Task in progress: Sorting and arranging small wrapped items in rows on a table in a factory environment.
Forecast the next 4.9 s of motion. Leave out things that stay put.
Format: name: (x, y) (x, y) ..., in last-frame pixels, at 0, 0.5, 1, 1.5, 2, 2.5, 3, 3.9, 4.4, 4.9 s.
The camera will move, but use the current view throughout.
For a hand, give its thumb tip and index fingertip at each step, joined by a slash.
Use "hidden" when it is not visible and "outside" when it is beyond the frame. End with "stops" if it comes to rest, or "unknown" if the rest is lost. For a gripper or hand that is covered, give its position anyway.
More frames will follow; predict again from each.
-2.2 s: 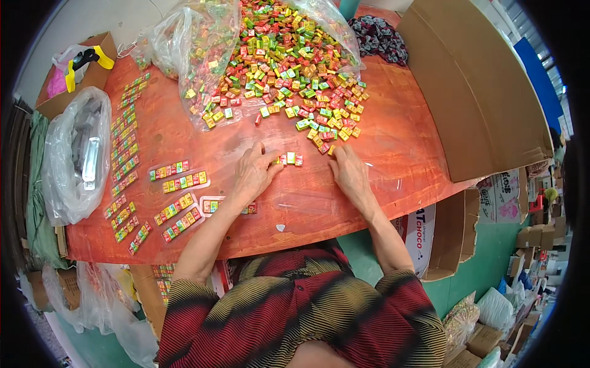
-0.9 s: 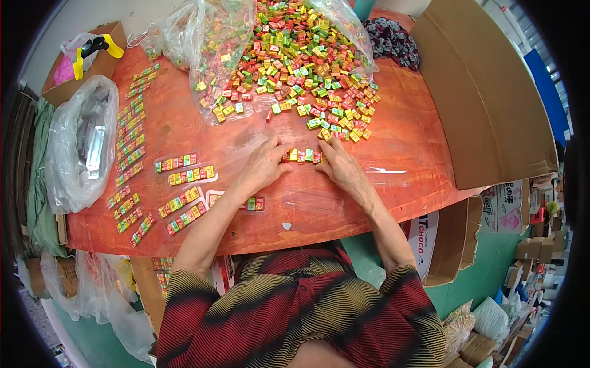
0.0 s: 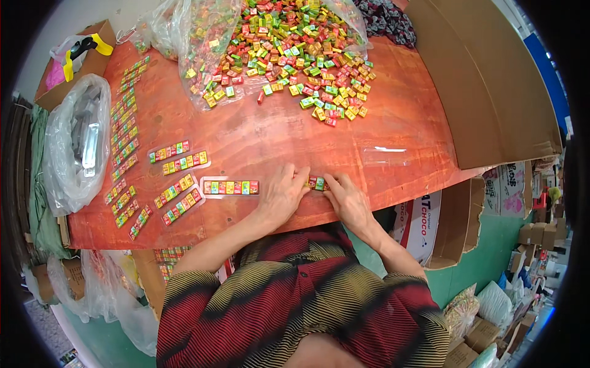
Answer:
row of wrapped candies: (309, 183) (307, 180) (298, 178) (280, 147) (251, 146) (248, 146) (245, 150) stops
clear plastic tray: (385, 155) (385, 155) (385, 155) (385, 155) (386, 159) (342, 166) (310, 169) (327, 173) stops
clear plastic tray: (309, 187) (307, 182) (298, 180) (280, 147) (252, 146) (249, 146) (245, 150) stops
left hand: (309, 191)/(309, 172) (305, 214)/(299, 181) (305, 211)/(295, 177) (294, 174)/(287, 146) (291, 170)/(283, 144) (295, 171)/(297, 149) (302, 184)/(305, 169) (259, 107)/(259, 101) (288, 131)/(287, 112) (290, 132)/(295, 118)
right hand: (328, 192)/(327, 178) (320, 223)/(331, 184) (305, 212)/(306, 175) (301, 168)/(300, 146) (370, 164)/(375, 150) (339, 190)/(339, 173) (320, 188)/(319, 176) (282, 103)/(276, 90) (335, 123)/(329, 113) (319, 127)/(318, 119)

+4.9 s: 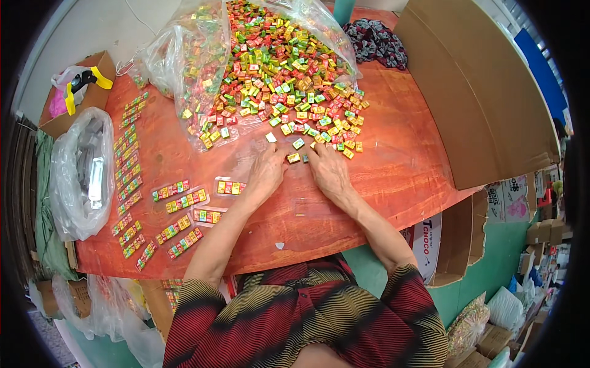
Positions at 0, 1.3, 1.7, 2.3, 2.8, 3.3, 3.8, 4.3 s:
row of wrapped candies: hidden (294, 165) (302, 166) (312, 164) (316, 162) (317, 164) (317, 167) (315, 170)
left hand: (285, 168)/(289, 154) (296, 173)/(300, 156) (304, 178)/(312, 157) (312, 175)/(316, 156) (317, 174)/(321, 157) (315, 175)/(319, 160) (313, 176)/(317, 159) (309, 179)/(314, 160)
right hand: (313, 161)/(312, 153) (309, 176)/(308, 167) (337, 165)/(328, 152) (338, 167)/(341, 162) (332, 141)/(340, 140) (334, 168)/(331, 157) (327, 175)/(324, 158) (353, 150)/(347, 140)

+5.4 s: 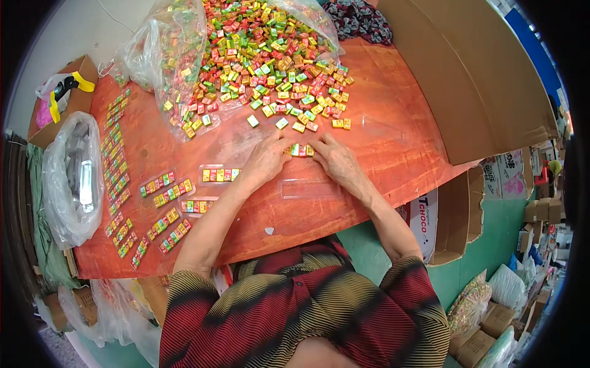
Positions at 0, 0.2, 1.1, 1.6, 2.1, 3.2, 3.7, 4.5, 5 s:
clear plastic tray: (310, 189) (310, 189) (301, 206) (290, 216) stops
row of wrapped candies: (301, 150) (305, 157) (303, 207) (293, 217) (289, 219) stops
clear plastic tray: (384, 127) (384, 127) (384, 127) (370, 154) (318, 179) stops
left hand: (290, 159)/(298, 144) (294, 163)/(303, 148) (307, 232)/(301, 195) (302, 234)/(292, 201) (260, 129)/(260, 116) (272, 140)/(269, 122) (283, 144)/(283, 130) (270, 145)/(269, 122) (275, 145)/(271, 131)
right hand: (316, 158)/(313, 147) (322, 161)/(319, 149) (324, 222)/(321, 196) (366, 166)/(367, 162) (287, 138)/(286, 130) (283, 136)/(281, 129) (274, 115)/(272, 114) (278, 143)/(279, 133) (283, 147)/(282, 132)

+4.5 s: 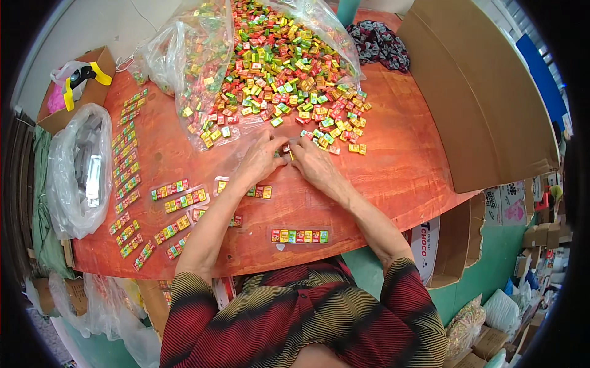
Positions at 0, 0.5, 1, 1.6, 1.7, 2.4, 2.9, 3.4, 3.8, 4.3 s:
row of wrapped candies: (284, 152) (290, 155) (293, 156) (299, 157) (299, 157) (308, 164) (313, 165) stops
left hand: (284, 162)/(285, 139) (289, 162)/(287, 148) (291, 164)/(294, 150) (303, 167)/(302, 152) (303, 165)/(303, 152) (313, 175)/(316, 158) stops
right hand: (294, 161)/(295, 151) (297, 165)/(298, 150) (304, 162)/(305, 152) (306, 141)/(310, 133) (309, 144)/(312, 135) (336, 159)/(336, 146) (321, 172)/(322, 159) (339, 151)/(342, 143) (350, 139)/(354, 132) (341, 165)/(339, 149)

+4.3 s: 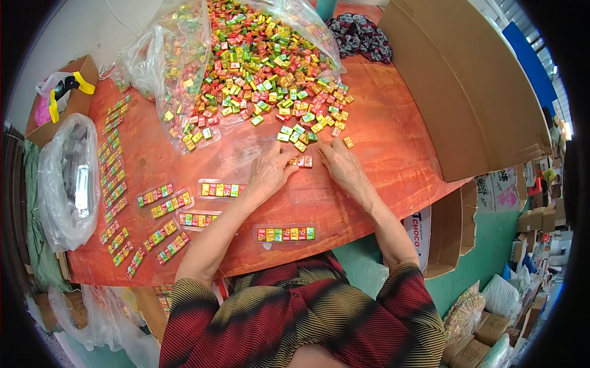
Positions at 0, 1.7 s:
right hand: (325, 160)/(322, 144) (328, 161)/(333, 155)

